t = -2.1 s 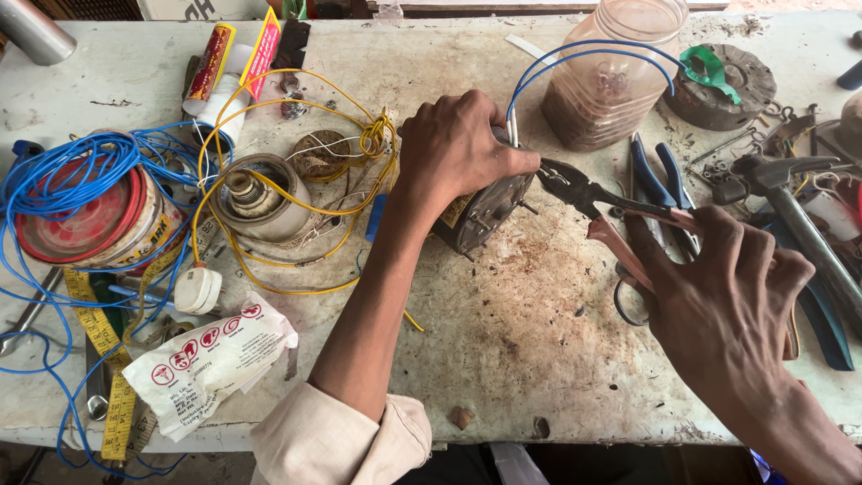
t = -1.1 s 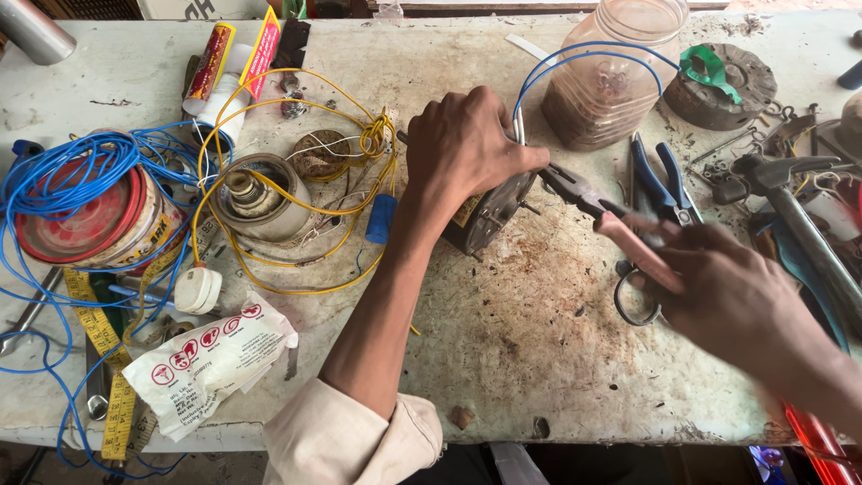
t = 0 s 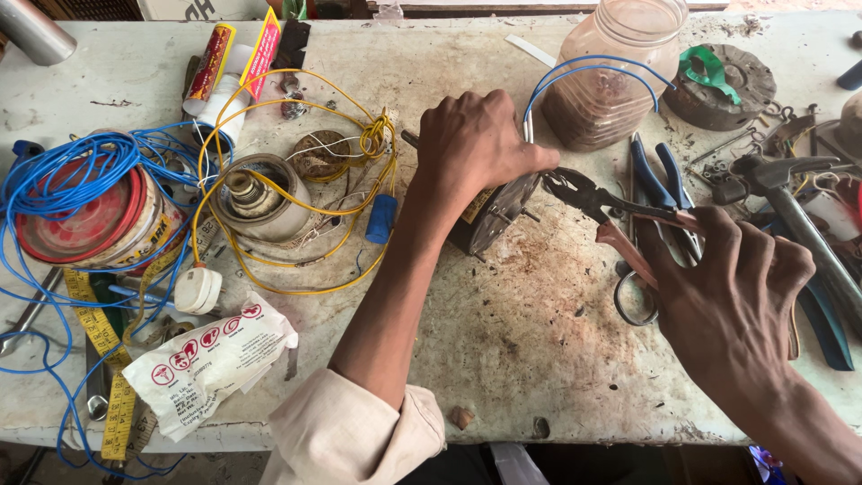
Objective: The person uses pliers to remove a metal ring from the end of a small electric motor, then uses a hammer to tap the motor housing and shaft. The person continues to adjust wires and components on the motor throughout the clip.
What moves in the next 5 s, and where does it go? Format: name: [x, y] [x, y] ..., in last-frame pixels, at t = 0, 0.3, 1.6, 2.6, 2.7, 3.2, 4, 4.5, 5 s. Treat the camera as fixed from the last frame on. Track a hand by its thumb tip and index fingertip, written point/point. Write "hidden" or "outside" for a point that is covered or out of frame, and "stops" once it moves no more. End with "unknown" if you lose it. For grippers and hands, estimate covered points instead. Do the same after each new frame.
pink-handled pliers: [622, 222] [622, 224] [617, 239] [606, 242] [606, 246] [603, 245] [602, 245] [603, 240] [606, 236]
left hand: [550, 161]/[498, 142] [555, 159]/[500, 130] [554, 172]/[498, 155] [536, 178]/[493, 148] [538, 180]/[491, 145] [538, 182]/[495, 147] [550, 174]/[495, 141] stops
right hand: [672, 280]/[647, 218] [658, 275]/[659, 221] [635, 302]/[614, 234] [652, 321]/[626, 291] [658, 327]/[619, 289] [617, 319]/[617, 241] [628, 305]/[642, 246] [645, 313]/[655, 247] [631, 292]/[668, 244]

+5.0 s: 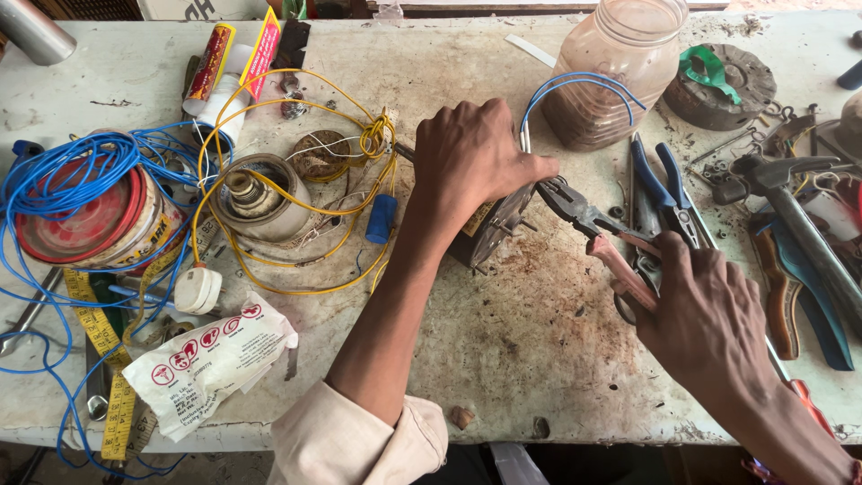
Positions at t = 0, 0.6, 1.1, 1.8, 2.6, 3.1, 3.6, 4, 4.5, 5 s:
black electric motor with wires: [485, 210] [489, 206] [482, 186] [488, 186] [498, 186] [502, 179] [508, 166] [505, 167] [509, 170] [494, 178]
pink-handled pliers: [606, 236] [614, 245] [645, 252] [639, 246] [651, 260] [639, 250] [655, 143] [540, 207] [597, 208] [606, 232]
left hand: [552, 170]/[491, 151] [554, 173]/[503, 147] [530, 214]/[487, 124] [547, 209]/[487, 131] [529, 216]/[503, 118] [504, 234]/[448, 127] [509, 218]/[459, 110] [514, 222]/[452, 107] [498, 235]/[451, 113] [481, 246]/[437, 129]
right hand: [631, 292]/[668, 244] [653, 318]/[647, 291] [657, 322]/[666, 285] [618, 270]/[664, 213] [543, 236]/[530, 263] [621, 305]/[669, 261] [580, 226]/[606, 192] [556, 258]/[571, 197] [568, 238]/[583, 212] [530, 218]/[516, 237]

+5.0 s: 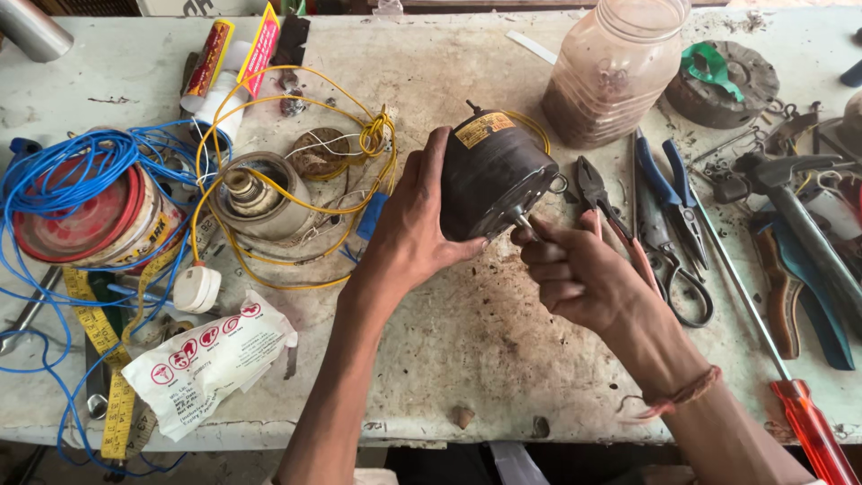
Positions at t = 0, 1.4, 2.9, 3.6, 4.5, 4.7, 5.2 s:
black electric motor with wires: [494, 176] [476, 181] [476, 181] [473, 187] [484, 180] [492, 175] [493, 177]
metal claw hammer: [801, 222] [789, 188] [661, 223] [643, 221] stops
left hand: [481, 245]/[436, 126] [482, 234]/[418, 127] [478, 236]/[428, 127] [488, 238]/[416, 139] [505, 218]/[433, 132] [519, 211]/[452, 116] [498, 237]/[443, 117]
right hand: [530, 216]/[516, 235] [774, 202]/[775, 197] [598, 186]/[599, 155] [485, 278]/[507, 266] [491, 252]/[509, 276] [520, 234]/[522, 266] [513, 240]/[515, 271]

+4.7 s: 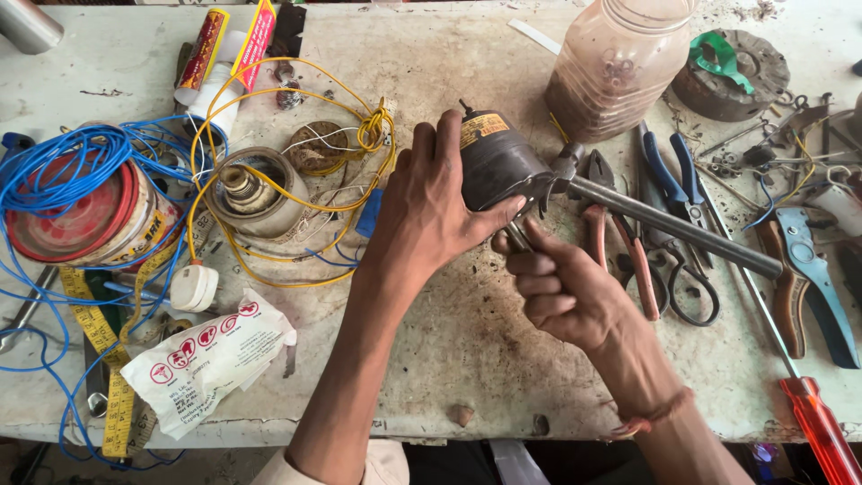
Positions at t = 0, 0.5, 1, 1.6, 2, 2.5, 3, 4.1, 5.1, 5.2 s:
black electric motor with wires: [493, 168] [494, 170] [488, 178] [506, 180] [508, 179] [515, 176] [519, 171] [488, 195] [505, 184] [507, 183]
metal claw hammer: [646, 214] [646, 214] [647, 212] [751, 140] [754, 133] [671, 217] stops
left hand: [520, 205]/[452, 108] [499, 231]/[443, 109] [471, 240]/[442, 131] [524, 218]/[468, 120] [527, 218]/[484, 123] [534, 216]/[479, 98] [519, 236]/[485, 101] [412, 101]/[361, 46] [518, 231]/[453, 155] [520, 231]/[455, 154]
right hand: [521, 228]/[523, 260] [514, 234]/[516, 265] [602, 213]/[619, 193] [751, 123]/[760, 73] [724, 140]/[757, 48] [635, 204]/[635, 160] [537, 245]/[555, 241] [518, 242]/[527, 252] [621, 200]/[635, 177] [627, 200]/[636, 178]

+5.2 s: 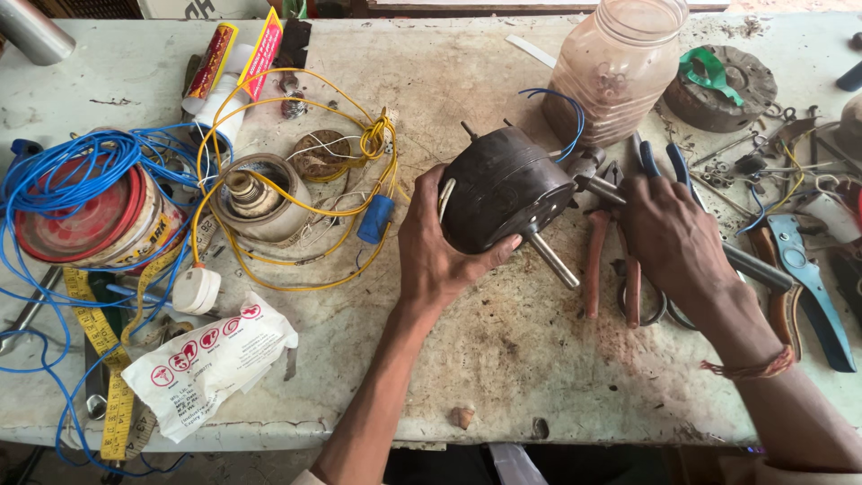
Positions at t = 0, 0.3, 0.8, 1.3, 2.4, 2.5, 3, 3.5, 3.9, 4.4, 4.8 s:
metal claw hammer: [667, 222] [680, 213] [621, 178] [640, 183] [673, 241] [673, 241] [673, 240] [766, 147] [750, 135] [667, 237] [667, 245]
left hand: [518, 238]/[454, 163] [519, 220]/[444, 146] [515, 217]/[444, 140] [511, 224]/[441, 146] [511, 230]/[448, 145] [511, 235]/[444, 144] [513, 219]/[443, 144] [515, 219]/[452, 140] [513, 218]/[451, 138] [505, 228]/[438, 147] [510, 229]/[438, 146]
right hand: [623, 209]/[632, 187] [645, 188]/[646, 175] [578, 157]/[556, 118] [605, 154]/[598, 117] [540, 217]/[541, 255] [548, 217]/[549, 258] [626, 202]/[637, 192] [710, 55]/[672, 52] [649, 70]/[642, 85] [593, 187]/[596, 176] [568, 234]/[564, 228]

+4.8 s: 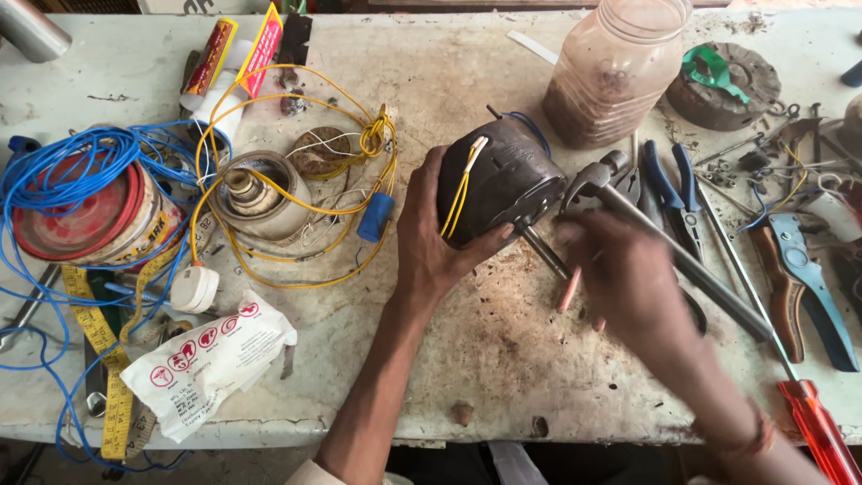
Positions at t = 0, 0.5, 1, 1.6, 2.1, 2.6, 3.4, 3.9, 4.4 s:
metal claw hammer: [667, 247] [667, 247] [667, 247] [667, 247] [668, 242] [679, 208] [668, 186] [673, 202] [655, 230]
left hand: [510, 227]/[439, 144] [515, 233]/[456, 152] [506, 241]/[441, 156] [509, 238]/[446, 153] [499, 246]/[443, 158] [499, 247]/[436, 154] [496, 247]/[429, 154] [494, 244]/[426, 155] [507, 241]/[427, 156]
right hand: [568, 233]/[565, 226] [542, 233]/[527, 263] [529, 241]/[538, 266] [535, 236]/[517, 254] [602, 214]/[630, 186] [647, 149]/[637, 174] [639, 128]/[629, 136] [621, 165]/[607, 155] [562, 231]/[557, 227]

